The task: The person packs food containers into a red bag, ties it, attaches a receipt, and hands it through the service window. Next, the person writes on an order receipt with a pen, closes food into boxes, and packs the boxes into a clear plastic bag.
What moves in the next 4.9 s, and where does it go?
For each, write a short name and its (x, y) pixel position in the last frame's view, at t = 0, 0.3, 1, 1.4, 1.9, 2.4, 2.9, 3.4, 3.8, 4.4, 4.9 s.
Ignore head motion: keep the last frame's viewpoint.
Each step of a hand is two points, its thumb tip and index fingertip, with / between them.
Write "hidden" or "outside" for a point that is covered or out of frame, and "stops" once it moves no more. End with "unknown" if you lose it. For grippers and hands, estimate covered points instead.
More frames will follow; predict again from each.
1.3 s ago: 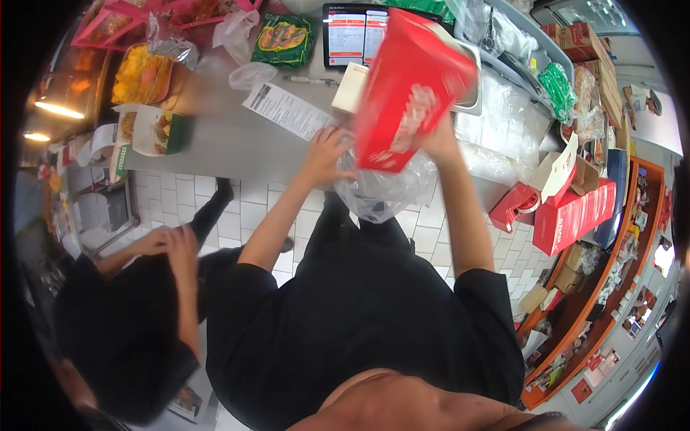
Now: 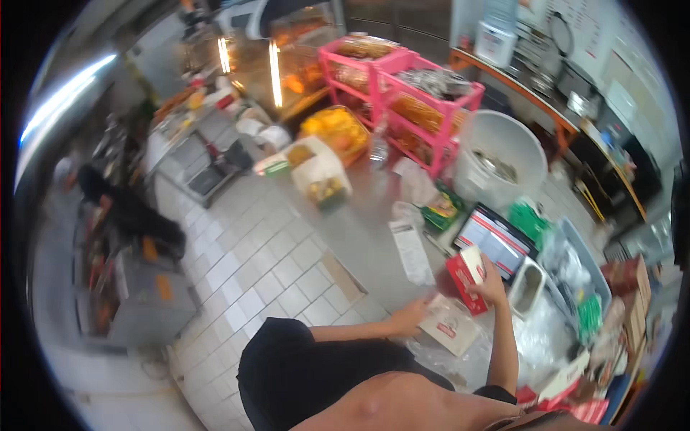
red and cream food box: (450, 325) (476, 326) hidden hidden hidden hidden hidden hidden hidden hidden hidden
red and cream food box: (468, 279) (453, 293) (449, 310) (453, 319) stops
clear plastic carrier bag: (444, 343) (441, 323) (434, 294) (456, 308) (456, 308) (456, 308) (456, 308) (456, 308) (456, 308) (456, 308) (450, 312)
white printed order receipt: (412, 252) (412, 252) (412, 252) (405, 244) (450, 216) (527, 220) (535, 224) (527, 221) (523, 220) (422, 246) (424, 239)
small clear plastic bag: hidden hidden hidden hidden hidden (590, 235) (572, 246) (597, 248) (548, 234) (602, 301) (498, 307)
left hand: (421, 330)/(435, 311) (415, 318)/(436, 294) (422, 266)/(440, 244) (404, 250)/(385, 244) (449, 240)/(452, 230) (523, 233)/(528, 224) (528, 217)/(533, 208) (521, 220)/(525, 207) (517, 215)/(522, 210) (422, 235)/(411, 233) (457, 296)/(456, 290)
right hand: (467, 294)/(485, 251) (431, 319)/(456, 288) (460, 328)/(472, 327) (535, 332)/(542, 324) (468, 256)/(479, 242) (521, 260)/(522, 249) (571, 258)/(572, 259) (605, 252)/(605, 256) (537, 236)/(543, 241) (594, 314)/(594, 318) (482, 320)/(482, 319)

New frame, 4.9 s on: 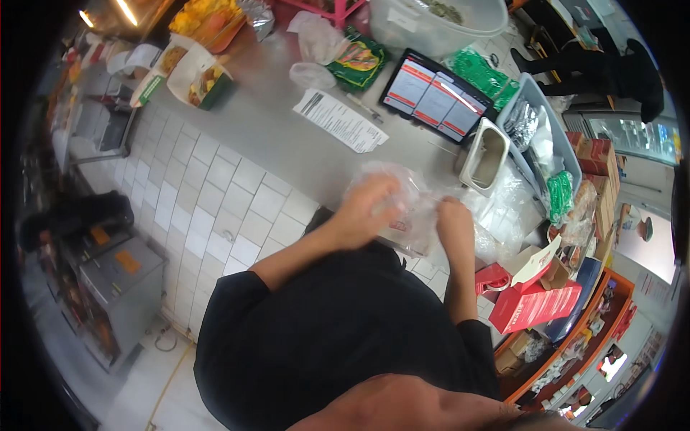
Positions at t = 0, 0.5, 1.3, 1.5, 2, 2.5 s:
red and cream food box: (403, 223) (403, 223) (393, 199) (442, 254) (614, 252) (484, 260)
clear plastic carrier bag: (397, 205) (382, 213) (384, 197) (415, 245) (601, 250) (477, 248)
small clear plastic bag: (458, 210) (455, 245) (431, 279) (515, 333) hidden (488, 318)
left hand: (400, 207)/(397, 197) (355, 248)/(347, 232) (436, 268)/(443, 264) (365, 165)/(369, 158) (494, 234)/(517, 217) (474, 162)/(509, 186)
right hand: (438, 218)/(438, 214) (455, 288)/(467, 274) (393, 220)/(402, 214) (451, 293)/(473, 288) (642, 297)/(642, 293) (472, 272)/(502, 285)

